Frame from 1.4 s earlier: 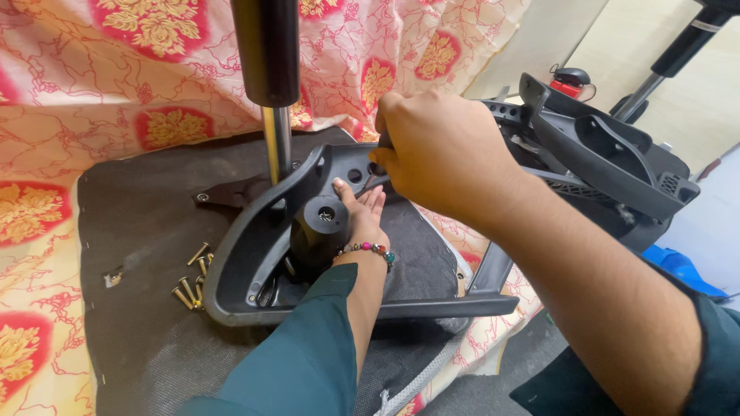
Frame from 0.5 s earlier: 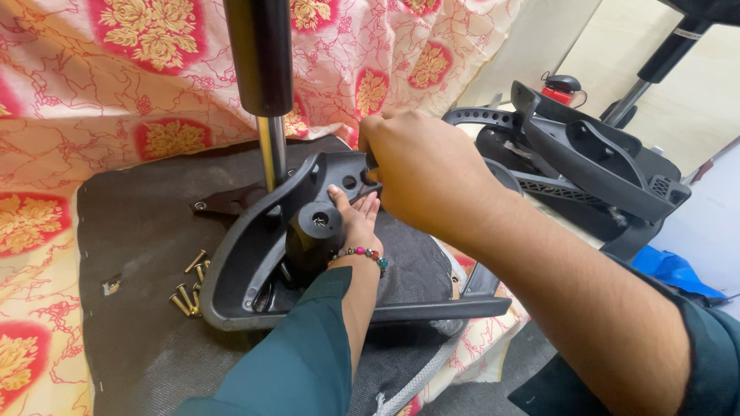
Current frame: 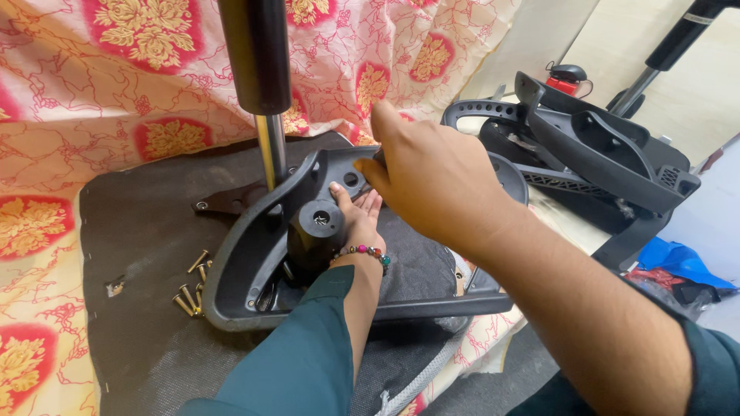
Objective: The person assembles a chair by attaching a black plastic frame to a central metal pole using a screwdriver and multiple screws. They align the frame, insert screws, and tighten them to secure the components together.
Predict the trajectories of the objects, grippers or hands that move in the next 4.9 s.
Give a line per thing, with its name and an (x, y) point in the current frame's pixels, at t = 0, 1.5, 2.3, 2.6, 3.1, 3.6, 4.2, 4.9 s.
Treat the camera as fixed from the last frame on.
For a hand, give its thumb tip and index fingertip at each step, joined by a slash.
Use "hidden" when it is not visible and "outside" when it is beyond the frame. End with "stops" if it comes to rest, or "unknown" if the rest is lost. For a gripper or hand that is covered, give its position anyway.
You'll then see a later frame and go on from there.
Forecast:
black-handled screwdriver: (379, 158) (457, 158) (441, 210) (429, 204) (411, 153) (377, 147) (428, 172) (514, 231)
left hand: (332, 187)/(340, 190) (331, 184)/(359, 189) (356, 196)/(362, 191) (325, 188)/(361, 191) (326, 190)/(360, 190) (326, 192)/(370, 192) (326, 190)/(369, 195) (365, 224)/(382, 236)
right hand: (363, 164)/(392, 141) (488, 142)/(492, 142) (455, 226)/(471, 204) (439, 214)/(453, 193) (394, 168)/(406, 136) (381, 162)/(399, 152) (436, 156)/(460, 179) (533, 255)/(498, 247)

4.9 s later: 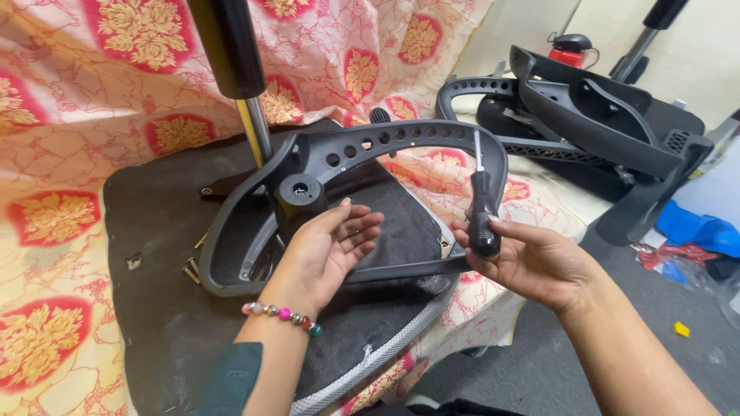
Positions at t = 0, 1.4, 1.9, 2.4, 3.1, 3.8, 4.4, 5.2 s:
black-handled screwdriver: (481, 202) (526, 214) (528, 209) (517, 193) (422, 160) (383, 187) (390, 185) (407, 181)
black plastic armrest frame: (321, 149) (329, 168) (331, 168) (315, 169) (313, 159) (314, 167) (304, 167) (315, 162)
left hand: (344, 202)/(361, 213) (246, 279)/(232, 304) (252, 276)/(236, 287) (250, 290)/(246, 295) (228, 241)/(219, 229) (273, 259)/(263, 239) (265, 207)/(264, 195) (309, 191)/(306, 189)
right hand: (496, 223)/(470, 219) (500, 224)/(504, 227) (502, 218)/(506, 221) (492, 207)/(498, 211) (442, 177)/(440, 153) (392, 191)/(402, 167) (402, 191)/(410, 165) (427, 183)/(433, 159)

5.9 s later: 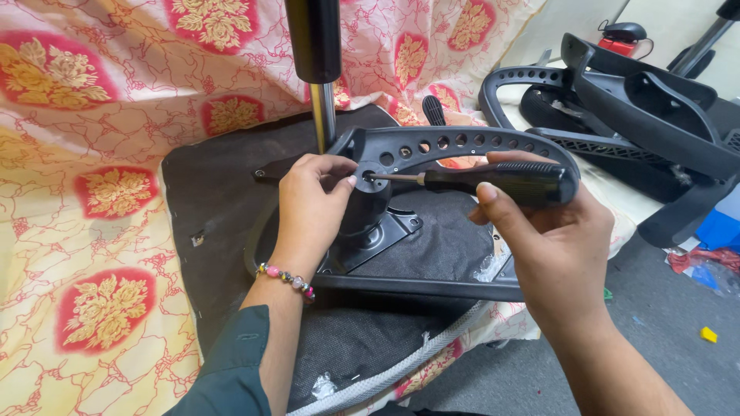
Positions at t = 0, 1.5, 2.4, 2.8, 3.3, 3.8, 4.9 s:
black-handled screwdriver: (474, 181) (502, 179) (497, 176) (498, 175) (510, 167) (519, 189) (381, 254)
small dark screw: hidden (373, 172) (370, 163) (369, 164) (335, 173) (302, 181) hidden
left hand: (352, 179)/(352, 165) (361, 170)/(357, 169) (364, 167)/(359, 167) (365, 170)/(360, 169) (365, 171)/(362, 176) (295, 177)/(290, 175) (304, 218)/(298, 209)
right hand: (483, 192)/(492, 162) (532, 180)/(526, 162) (538, 177)/(527, 168) (538, 175)/(528, 167) (555, 167)/(546, 161) (584, 165)/(558, 167) (381, 269)/(375, 235)

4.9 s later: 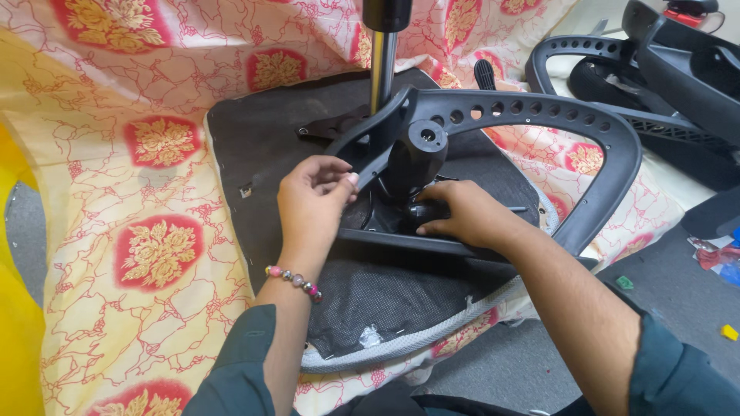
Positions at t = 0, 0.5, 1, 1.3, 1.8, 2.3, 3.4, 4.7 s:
black-handled screwdriver: (445, 211) (447, 213) (471, 207) stops
left hand: (352, 176)/(347, 167) (369, 189)/(363, 181) (387, 195)/(373, 174) (386, 192)/(379, 184) (371, 161)/(377, 178) (355, 176)/(373, 185) (359, 186)/(366, 183) (371, 179)/(361, 201)
right hand: (423, 234)/(418, 200) (430, 237)/(423, 207) (401, 208)/(397, 189) (388, 197)/(386, 196) (392, 191)/(394, 193) (380, 203)/(380, 204) (593, 171)/(593, 169) (622, 147)/(613, 147)

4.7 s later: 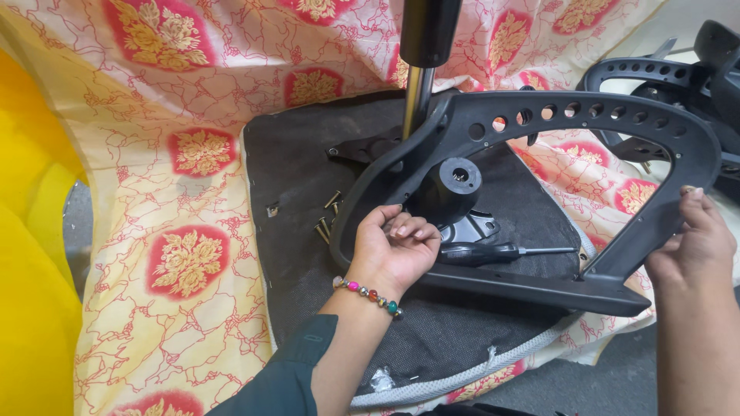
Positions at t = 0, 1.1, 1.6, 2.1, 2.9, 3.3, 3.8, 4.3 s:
black plastic armrest frame: (465, 119) (407, 119) (409, 129) (409, 135) (401, 150) (400, 141) stops
small dark screw: hidden (357, 243) (354, 248) (354, 255) (428, 240) (389, 262) (348, 248) (347, 244)
left hand: (399, 206)/(385, 230) (355, 244)/(344, 270) (351, 252)/(345, 267) (348, 259)/(346, 273) (300, 196)/(314, 194) (343, 213)/(355, 223) (338, 205)/(356, 233) (338, 210)/(353, 230)
right hand: (695, 187)/(684, 186) (680, 145)/(663, 149) (642, 165)/(626, 161) (647, 168)/(640, 162) (440, 245)/(436, 236) (398, 266)/(396, 259) (354, 251)/(359, 244) (350, 248)/(360, 245)

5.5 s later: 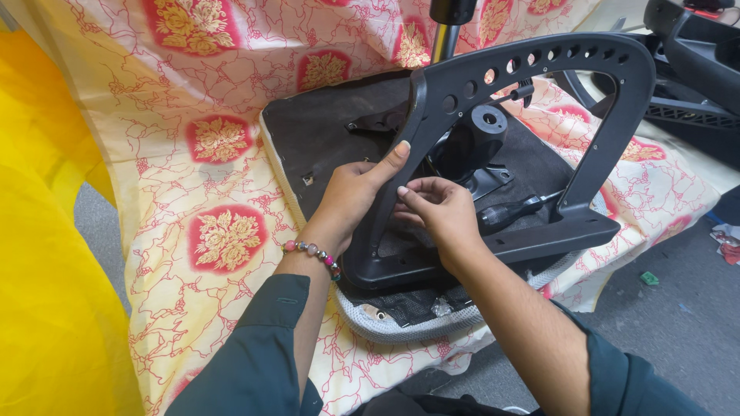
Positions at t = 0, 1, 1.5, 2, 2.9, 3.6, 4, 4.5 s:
black-handled screwdriver: (515, 210) (515, 210) (516, 209) (504, 190) (474, 258) (461, 254) (465, 213) (469, 171)
left hand: (400, 149)/(398, 183) (386, 202)/(383, 181) (382, 206)/(382, 178) (380, 207)/(382, 179) (384, 207)/(392, 187) (387, 206)/(394, 185) (387, 204)/(390, 181) (385, 208)/(386, 174)
right hand: (403, 191)/(404, 191) (412, 191)/(409, 192) (542, 217)/(516, 198) (510, 200)/(501, 173) (442, 246)/(449, 218) (427, 244)/(437, 217) (418, 199)/(453, 213) (430, 191)/(429, 169)

